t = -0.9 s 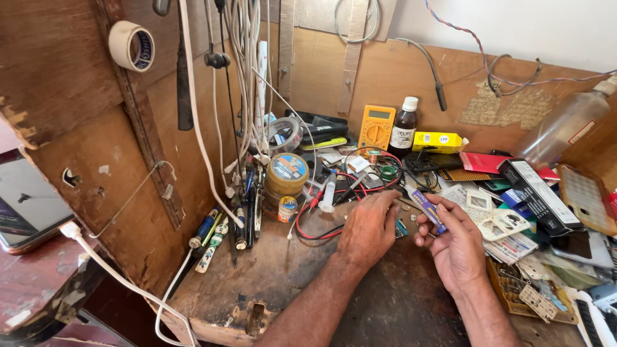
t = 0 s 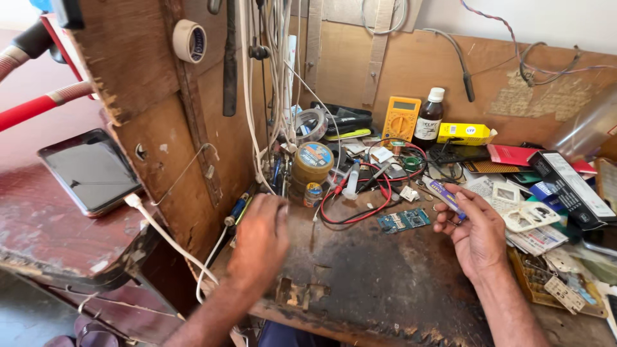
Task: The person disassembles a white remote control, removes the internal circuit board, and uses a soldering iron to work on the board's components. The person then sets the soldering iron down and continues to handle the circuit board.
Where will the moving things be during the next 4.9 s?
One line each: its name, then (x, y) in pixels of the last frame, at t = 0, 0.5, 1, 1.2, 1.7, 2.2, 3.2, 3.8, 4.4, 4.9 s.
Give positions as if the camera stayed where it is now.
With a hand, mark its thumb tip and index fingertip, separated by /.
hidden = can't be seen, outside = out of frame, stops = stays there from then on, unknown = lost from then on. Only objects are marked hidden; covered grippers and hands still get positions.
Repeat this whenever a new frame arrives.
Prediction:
small purple glue tube: (446, 198) (447, 200) (447, 201) (447, 200) (445, 199) (444, 199) (447, 199) (458, 195) stops
left hand: (283, 208)/(285, 202) (265, 206)/(264, 200) (267, 215)/(265, 204) (266, 218)/(262, 207) (263, 210)/(270, 206) (262, 218)/(263, 205) (277, 219)/(271, 221) (416, 193)/(412, 192) (419, 181)/(421, 178) (417, 181)/(420, 179)

